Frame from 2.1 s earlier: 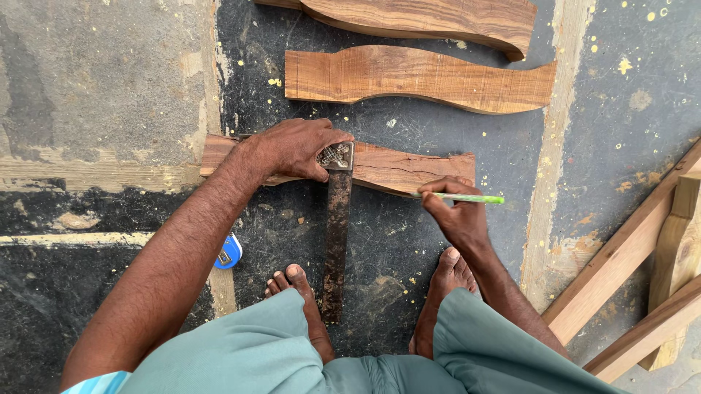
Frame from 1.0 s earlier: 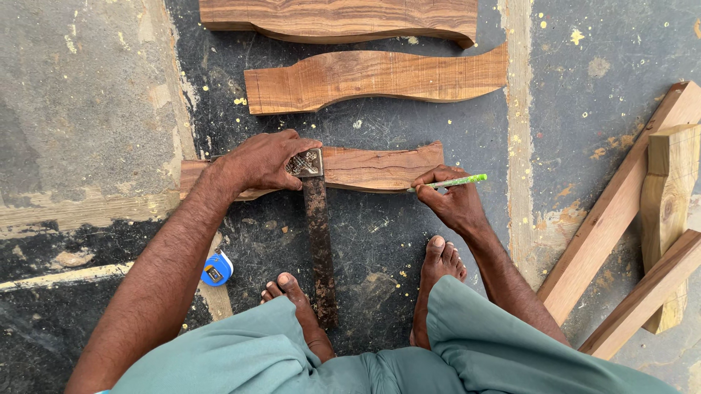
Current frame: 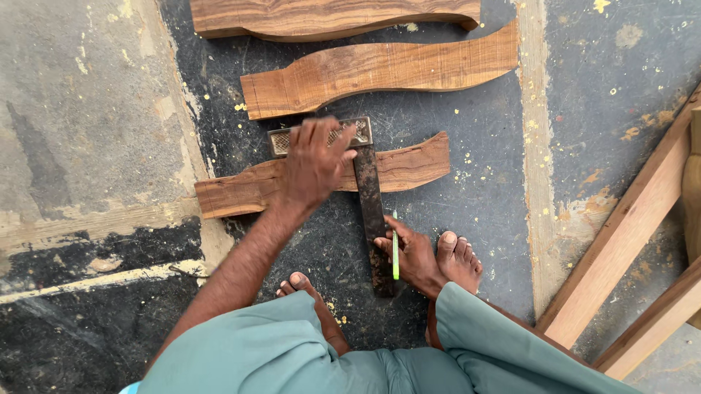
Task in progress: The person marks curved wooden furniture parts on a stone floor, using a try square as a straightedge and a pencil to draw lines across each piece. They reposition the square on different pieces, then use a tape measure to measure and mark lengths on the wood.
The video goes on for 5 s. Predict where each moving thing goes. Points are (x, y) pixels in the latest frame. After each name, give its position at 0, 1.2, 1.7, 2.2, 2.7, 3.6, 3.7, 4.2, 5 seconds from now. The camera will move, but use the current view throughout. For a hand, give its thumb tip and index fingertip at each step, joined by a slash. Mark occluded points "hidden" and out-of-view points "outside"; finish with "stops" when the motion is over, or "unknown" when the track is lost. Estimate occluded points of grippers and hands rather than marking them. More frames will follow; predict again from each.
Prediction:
metal try square: (368, 181) (371, 179) (371, 178) (371, 176) (371, 177) (372, 177) (371, 179) (371, 182) (390, 180)
green pen: (395, 247) (393, 243) (391, 241) (391, 239) (392, 240) (405, 181) (405, 194) (413, 138) (418, 207)
left hand: (359, 161)/(355, 128) (380, 201)/(370, 157) (379, 199)/(369, 154) (378, 198)/(367, 153) (378, 198)/(368, 153) (381, 200)/(372, 153) (381, 201)/(372, 154) (380, 203)/(372, 156) (397, 202)/(388, 157)
right hand: (380, 245)/(387, 215) (380, 236)/(384, 211) (379, 235)/(381, 208) (379, 232)/(383, 207) (380, 234)/(384, 209) (388, 172)/(387, 154) (389, 186)/(388, 167) (396, 144)/(393, 143) (399, 219)/(401, 198)

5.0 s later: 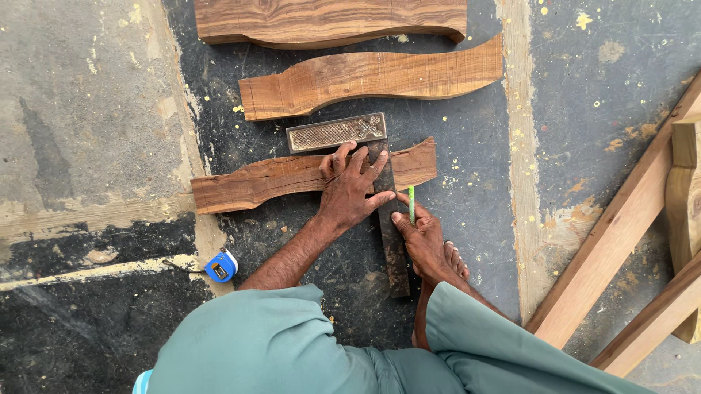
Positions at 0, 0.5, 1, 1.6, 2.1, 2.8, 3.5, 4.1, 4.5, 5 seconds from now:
metal try square: (384, 180) (383, 179) (385, 177) (386, 177) (387, 176) (388, 177) (453, 154) (521, 220) (516, 216) (509, 221)
green pen: (412, 206) (410, 205) (410, 206) (418, 201) (429, 180) (432, 210) (496, 191) (543, 264) (526, 256) (483, 76)
orange-brown curved wooden leg: (372, 76) (372, 76) (372, 76) (372, 76) (372, 76) (372, 76) (372, 76) (352, 101) (340, 110) (340, 110)
left hand: (392, 200)/(383, 157) (391, 200)/(383, 158) (392, 199)/(384, 156) (395, 199)/(388, 154) (401, 196)/(394, 148) (404, 195)/(396, 148) (307, 132)/(290, 93) (272, 155)/(263, 101) (236, 153)/(202, 97) (232, 102)/(217, 130)
right hand: (393, 218)/(396, 198) (392, 216)/(395, 197) (392, 216)/(395, 196) (405, 214)/(403, 205) (414, 177)/(413, 160) (416, 202)/(413, 189) (471, 201)/(465, 194) (522, 269)/(516, 265) (514, 261)/(527, 275) (471, 79)/(472, 99)

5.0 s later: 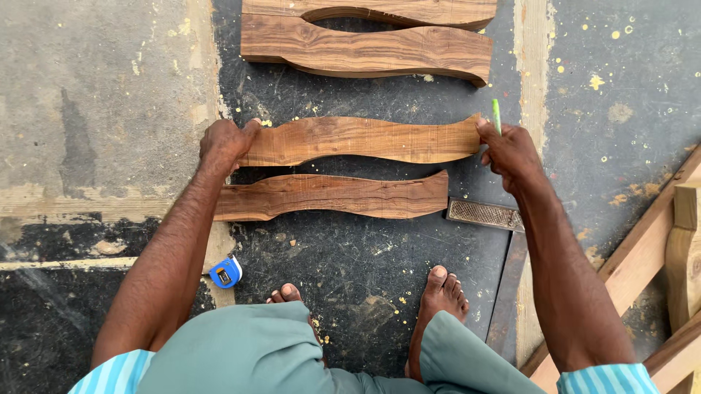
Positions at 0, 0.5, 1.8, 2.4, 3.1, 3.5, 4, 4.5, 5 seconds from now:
metal try square: (514, 258) (514, 258) (381, 155) (394, 166) (398, 168) (398, 167) (416, 170) (421, 171) (410, 168)
green pen: (496, 123) (516, 150) (485, 157) (456, 134) (450, 122) (478, 148) (475, 135) (475, 126) (492, 132)
left hand: (257, 119)/(239, 143) (236, 142)/(213, 122) (367, 125)/(388, 100) (361, 159)/(392, 116) (357, 153)/(396, 118) (365, 157)/(399, 119) (390, 159)/(416, 121) (390, 161)/(425, 121) (388, 151)/(403, 87)
right hand: (485, 124)/(484, 143) (495, 152)/(491, 168) (481, 141)/(460, 161) (436, 143)/(431, 140) (434, 134)/(428, 134) (456, 153)/(452, 150) (457, 146)/(454, 151) (459, 138)/(455, 141) (471, 149)/(477, 123)

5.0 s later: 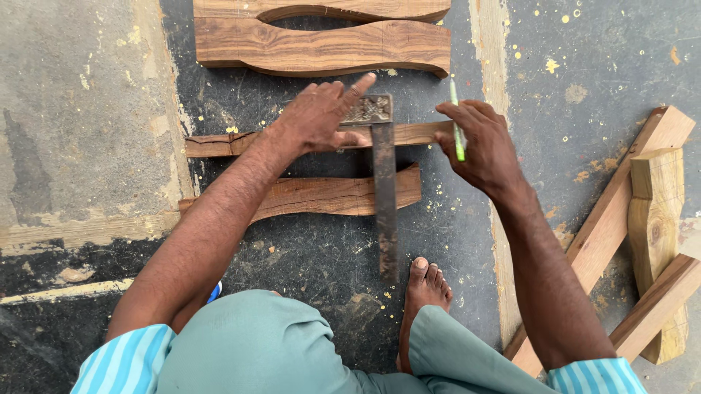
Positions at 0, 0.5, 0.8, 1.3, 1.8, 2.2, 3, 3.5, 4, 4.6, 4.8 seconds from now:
metal try square: (383, 162) (302, 200) (307, 207) (313, 206) (313, 205) (310, 206) (309, 205) (309, 206) (295, 193) (295, 201) (293, 199)
green pen: (457, 120) (448, 162) (433, 140) (424, 133) (424, 133) (455, 130) (450, 134) (472, 141) (460, 134) (471, 190) (458, 206)
orange-brown curved wooden leg: (323, 139) (329, 152) (327, 153) (322, 153) (322, 153) (324, 155) (321, 156) (324, 156) (322, 153) (330, 160) (320, 168)
left hand: (359, 147)/(368, 82) (285, 181)/(261, 127) (285, 186)/(278, 137) (282, 190)/(275, 138) (282, 190)/(275, 138) (280, 190)/(274, 140) (279, 191)/(272, 141) (276, 193)/(271, 145) (261, 176)/(253, 137) (265, 185)/(255, 134) (260, 174)/(247, 151)
right hand: (439, 138)/(442, 112) (434, 168)/(437, 151) (410, 147)/(407, 148) (403, 149)/(398, 148) (403, 150)/(398, 150) (428, 146)/(424, 147) (426, 151)/(422, 152) (442, 141)/(454, 133) (431, 146)/(443, 107) (443, 186)/(451, 163) (439, 200)/(444, 176)

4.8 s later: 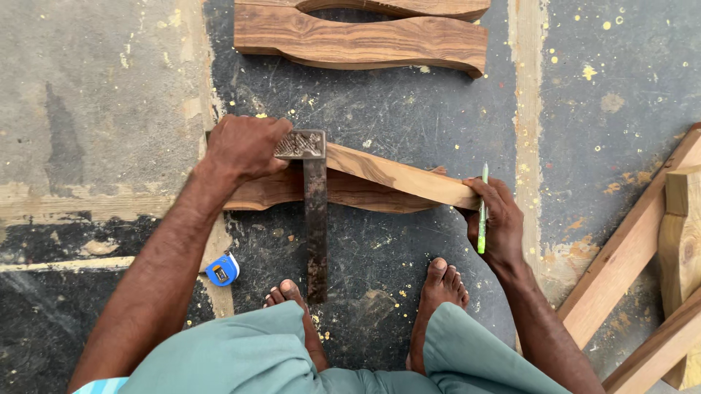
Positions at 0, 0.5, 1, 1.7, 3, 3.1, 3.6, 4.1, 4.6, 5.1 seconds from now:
metal try square: (315, 192) (338, 218) (367, 222) (372, 230) (389, 236) (395, 235) stops
green pen: (483, 210) (468, 214) (472, 230) (433, 247) (468, 256) (469, 254) (463, 253) (455, 254) (501, 246) (464, 258)
orange-brown curved wooden leg: (345, 162) (322, 202) (318, 214) (316, 211) (311, 212) (311, 212) (312, 210) stops
left hand: (286, 164)/(275, 141) (306, 210)/(292, 151) (350, 239)/(372, 193) (357, 233)/(376, 192) (370, 247)/(389, 195) (375, 238)/(395, 196) (374, 225)/(401, 200) (370, 224)/(403, 195) (370, 242)/(396, 191) (373, 224)/(400, 193)
right hand: (463, 203)/(471, 178) (460, 217)/(446, 187) (456, 231)/(454, 197) (410, 234)/(409, 214) (440, 236)/(441, 222) (439, 235)/(440, 221) (431, 234)/(434, 220) (428, 236)/(429, 218) (473, 225)/(470, 216) (433, 244)/(434, 228)

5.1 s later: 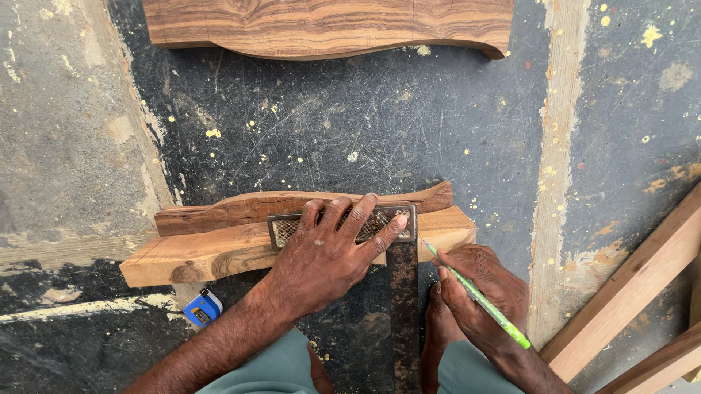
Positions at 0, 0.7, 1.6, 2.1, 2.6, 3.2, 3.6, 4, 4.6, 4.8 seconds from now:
metal try square: (403, 271) (407, 272) (407, 272) (348, 283) (326, 265) (325, 262) (326, 261) (326, 258) stops
green pen: (479, 297) (456, 308) (463, 298) (472, 242) (497, 256) (477, 242) (477, 238) (441, 242) (438, 235) (474, 221)
orange-brown curved wooden leg: (298, 245) (299, 245) (299, 244) (300, 242) (300, 210) (300, 206) (300, 203) (304, 198) stops
left hand: (370, 256)/(401, 223) (371, 253)/(406, 221) (371, 264)/(404, 223) (316, 252)/(331, 185) (299, 237)/(304, 196) (299, 233)/(306, 189) (305, 232)/(306, 189) (308, 229)/(308, 185) stops
right hand: (442, 276)/(443, 256) (433, 282)/(431, 261) (445, 280)/(446, 267) (450, 253)/(447, 219) (470, 246)/(456, 220) (444, 218)/(440, 209) (447, 215)/(441, 205) (411, 215)/(405, 208) (406, 212)/(404, 204) (435, 203)/(444, 176)

